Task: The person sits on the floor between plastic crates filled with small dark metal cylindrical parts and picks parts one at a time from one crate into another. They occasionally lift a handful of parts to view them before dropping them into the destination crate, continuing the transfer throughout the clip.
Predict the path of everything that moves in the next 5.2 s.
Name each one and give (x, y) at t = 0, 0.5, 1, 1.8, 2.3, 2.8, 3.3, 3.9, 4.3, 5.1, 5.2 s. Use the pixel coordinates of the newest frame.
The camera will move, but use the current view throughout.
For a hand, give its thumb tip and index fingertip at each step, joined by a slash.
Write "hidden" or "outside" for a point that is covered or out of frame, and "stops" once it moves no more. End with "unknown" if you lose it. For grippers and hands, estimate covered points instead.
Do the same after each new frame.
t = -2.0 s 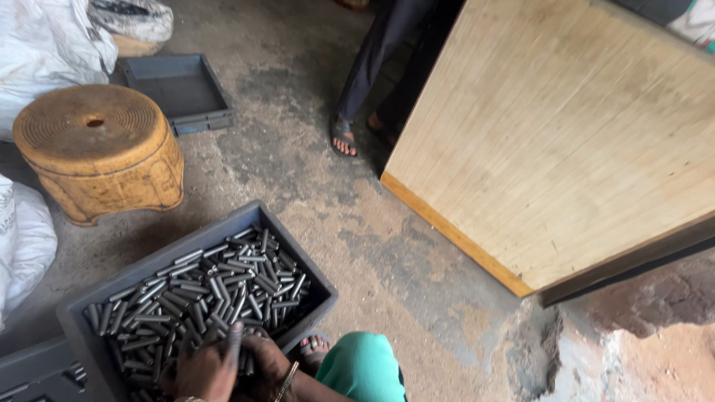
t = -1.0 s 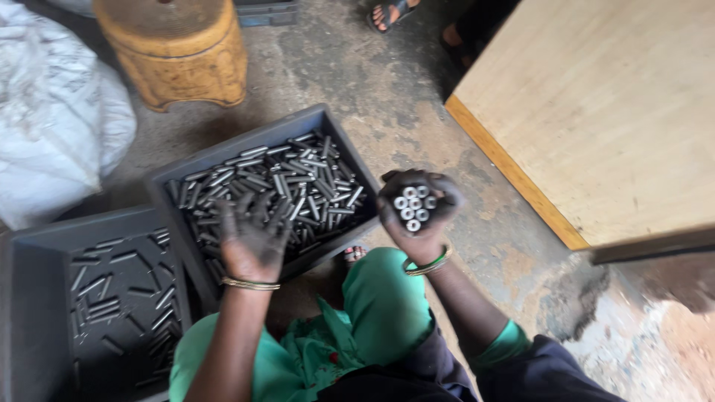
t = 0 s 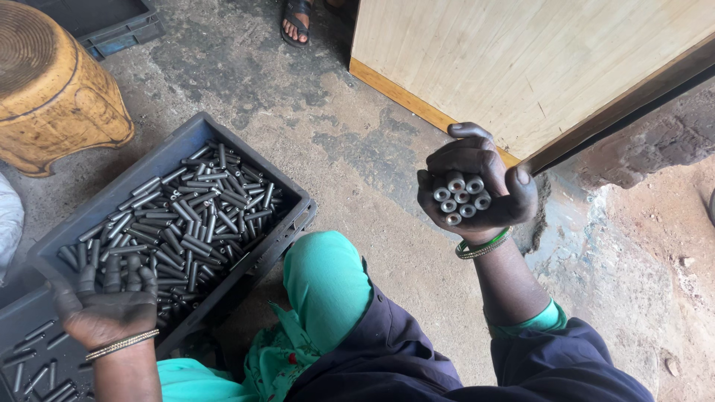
bunch of small metal cylinders: (460, 198) (473, 208) (486, 209) (444, 199) (432, 202) (405, 201) (278, 185) (212, 226) (227, 223) (239, 228) (236, 231)
left hand: (45, 283)/(93, 260) (55, 278)/(82, 264) (56, 279)/(82, 266) (42, 285)/(72, 271) (42, 290)/(69, 275) (18, 298)/(49, 277) (18, 285)/(34, 264) (113, 240)/(66, 234) (140, 237)/(102, 228) (244, 259)/(244, 256) (247, 257)/(246, 257)
right hand: (509, 175)/(447, 154) (438, 184)/(457, 167) (445, 172)/(495, 171) (452, 169)/(453, 167) (435, 168)/(436, 169) (405, 168)/(408, 168) (262, 162)/(262, 161) (186, 196)/(175, 196) (203, 192)/(192, 193) (244, 200)/(224, 206) (239, 202)/(221, 211)

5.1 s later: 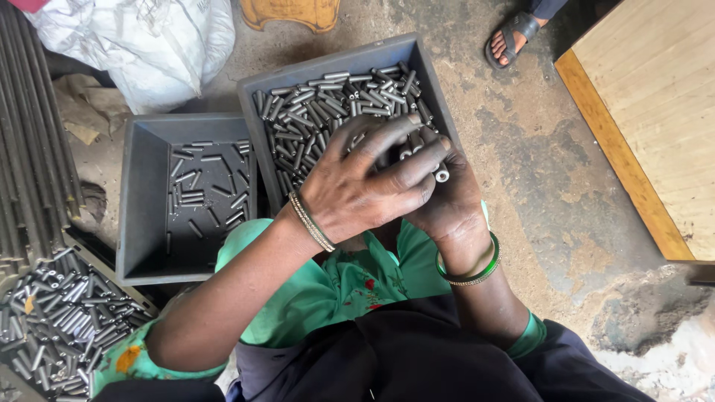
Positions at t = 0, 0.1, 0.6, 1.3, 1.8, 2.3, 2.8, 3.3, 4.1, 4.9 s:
bunch of small metal cylinders: (422, 159) (419, 159) (430, 170) (378, 130) (360, 105) (359, 118) hidden hidden hidden hidden
single hollow metal cylinder: hidden hidden hidden hidden hidden hidden (356, 63) (370, 76) (354, 77) (369, 69)
left hand: (416, 188)/(417, 186) (419, 189)/(420, 188) (421, 177)/(428, 146) (368, 146)/(355, 141) (344, 109)/(339, 104) (348, 109)/(354, 92) (360, 69)/(346, 59) (382, 79)/(360, 74) (355, 82)/(350, 59) (341, 76)/(330, 42)
right hand: (435, 135)/(417, 130) (433, 134)/(414, 133) (438, 133)/(425, 134) (396, 105)/(365, 94) (382, 72)/(353, 81) (361, 100)/(351, 98) (361, 93)/(346, 90) (372, 104)/(374, 100) (353, 94)/(360, 78) (360, 85)/(374, 64)

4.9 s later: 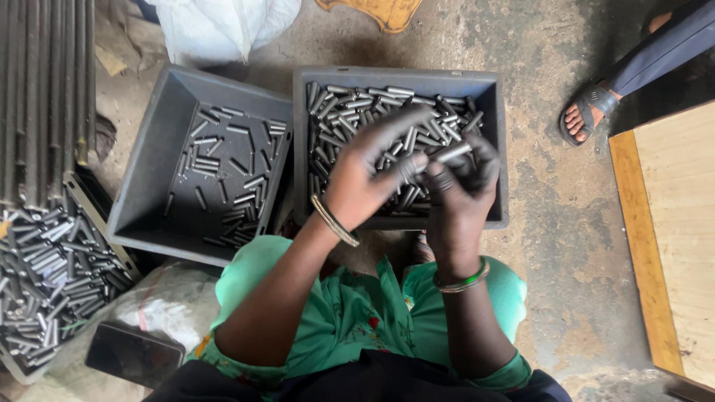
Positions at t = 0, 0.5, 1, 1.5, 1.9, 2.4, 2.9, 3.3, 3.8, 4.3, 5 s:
left hand: (420, 159)/(423, 119) (346, 99)/(346, 84) (328, 71)/(318, 56) (233, 110)/(189, 90) (265, 194)/(238, 163) (267, 190)/(251, 166) (265, 194)/(254, 167) (259, 177)/(251, 162) (261, 171)/(249, 170) (268, 162)/(260, 142) (270, 153)/(260, 141)
right hand: (435, 168)/(458, 149) (453, 153)/(437, 138) (419, 151)/(428, 130) (366, 158)/(377, 128) (372, 148)/(380, 129) stops

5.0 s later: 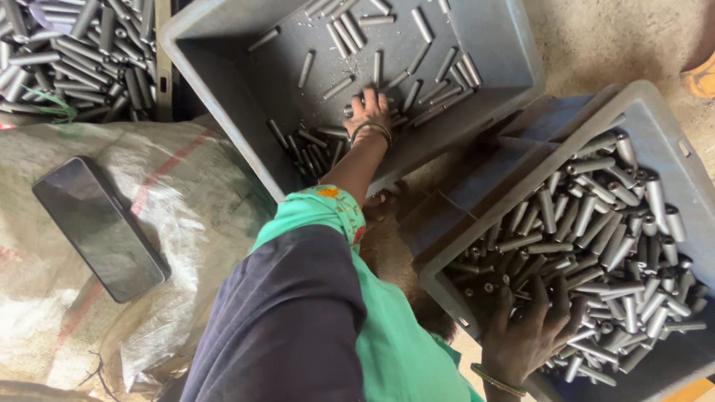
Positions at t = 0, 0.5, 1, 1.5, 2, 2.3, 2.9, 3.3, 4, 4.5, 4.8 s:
bunch of small metal cylinders: (357, 106) (361, 107) (373, 105) (349, 124) (443, 245) outside outside outside outside outside outside
left hand: (380, 117)/(382, 88) (378, 111)/(383, 88) (375, 118)/(365, 95) (351, 97)/(358, 87) (480, 231)/(484, 201) outside outside outside outside outside outside
right hand: (503, 287)/(536, 279) (504, 289)/(536, 279) (503, 294)/(536, 281) (502, 298)/(536, 286) (475, 320)/(547, 310) outside outside outside outside outside outside

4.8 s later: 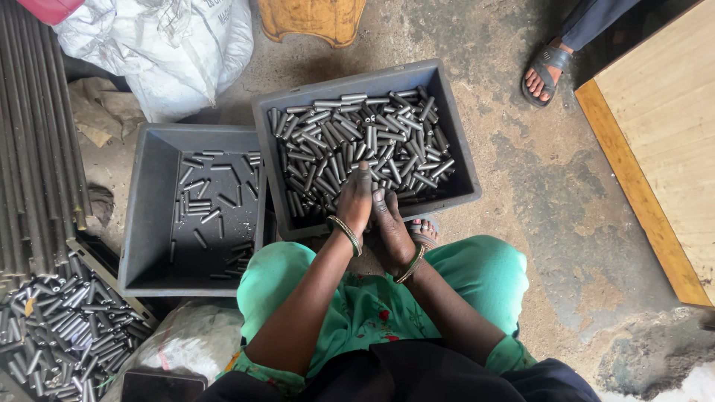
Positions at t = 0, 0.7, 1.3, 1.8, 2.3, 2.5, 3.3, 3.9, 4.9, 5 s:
bunch of small metal cylinders: (373, 199) (366, 225) (371, 193) (359, 179) (387, 214) (485, 243) outside outside (684, 345) (680, 343)
left hand: (363, 165)/(368, 167) (381, 177)/(380, 166) (316, 146)/(352, 140) (288, 151)/(334, 131) (297, 143)/(334, 131) (275, 145)/(311, 134) (280, 157)/(293, 156) (278, 156)/(291, 155) (266, 153)/(277, 153) (266, 152)/(277, 150)
right hand: (379, 195)/(371, 187) (356, 221)/(357, 198) (369, 188)/(379, 174) (327, 187)/(368, 157) (358, 203)/(401, 188) (445, 202)/(493, 210) outside (710, 340)/outside outside outside

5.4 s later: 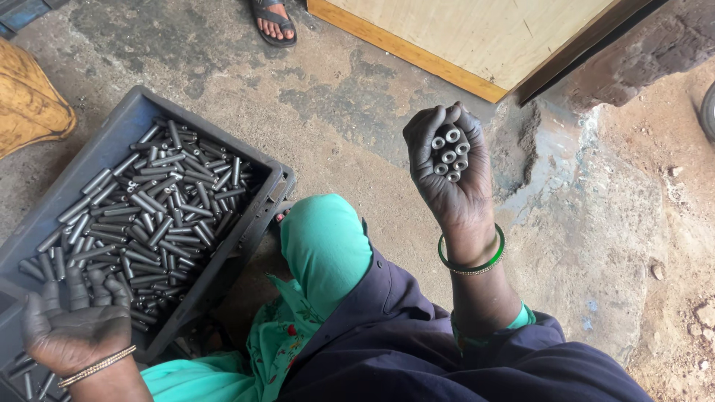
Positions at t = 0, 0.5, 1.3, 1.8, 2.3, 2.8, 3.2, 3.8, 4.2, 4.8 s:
bunch of small metal cylinders: (450, 154) (411, 151) (149, 146) hidden hidden hidden hidden hidden hidden hidden
bunch of small metal cylinders: hidden hidden hidden hidden (58, 278) (43, 272) (51, 276) (87, 318) (89, 322) (92, 327)
left hand: (29, 300)/(51, 279) (13, 307)/(36, 299) (0, 300)/(14, 292) outside (23, 353)/(30, 391) (92, 258)/(72, 244) (90, 252)/(81, 242) (100, 296)/(93, 290) (15, 288)/outside (87, 317)/(92, 327)
right hand: (460, 108)/(463, 114) (416, 114)/(422, 118) (117, 144)/(123, 143) (143, 254)/(117, 228) (131, 260)/(109, 241) (144, 254)/(123, 235) (125, 255)/(108, 244) (143, 244)/(132, 234) (131, 248)/(120, 240) (126, 256)/(126, 246)

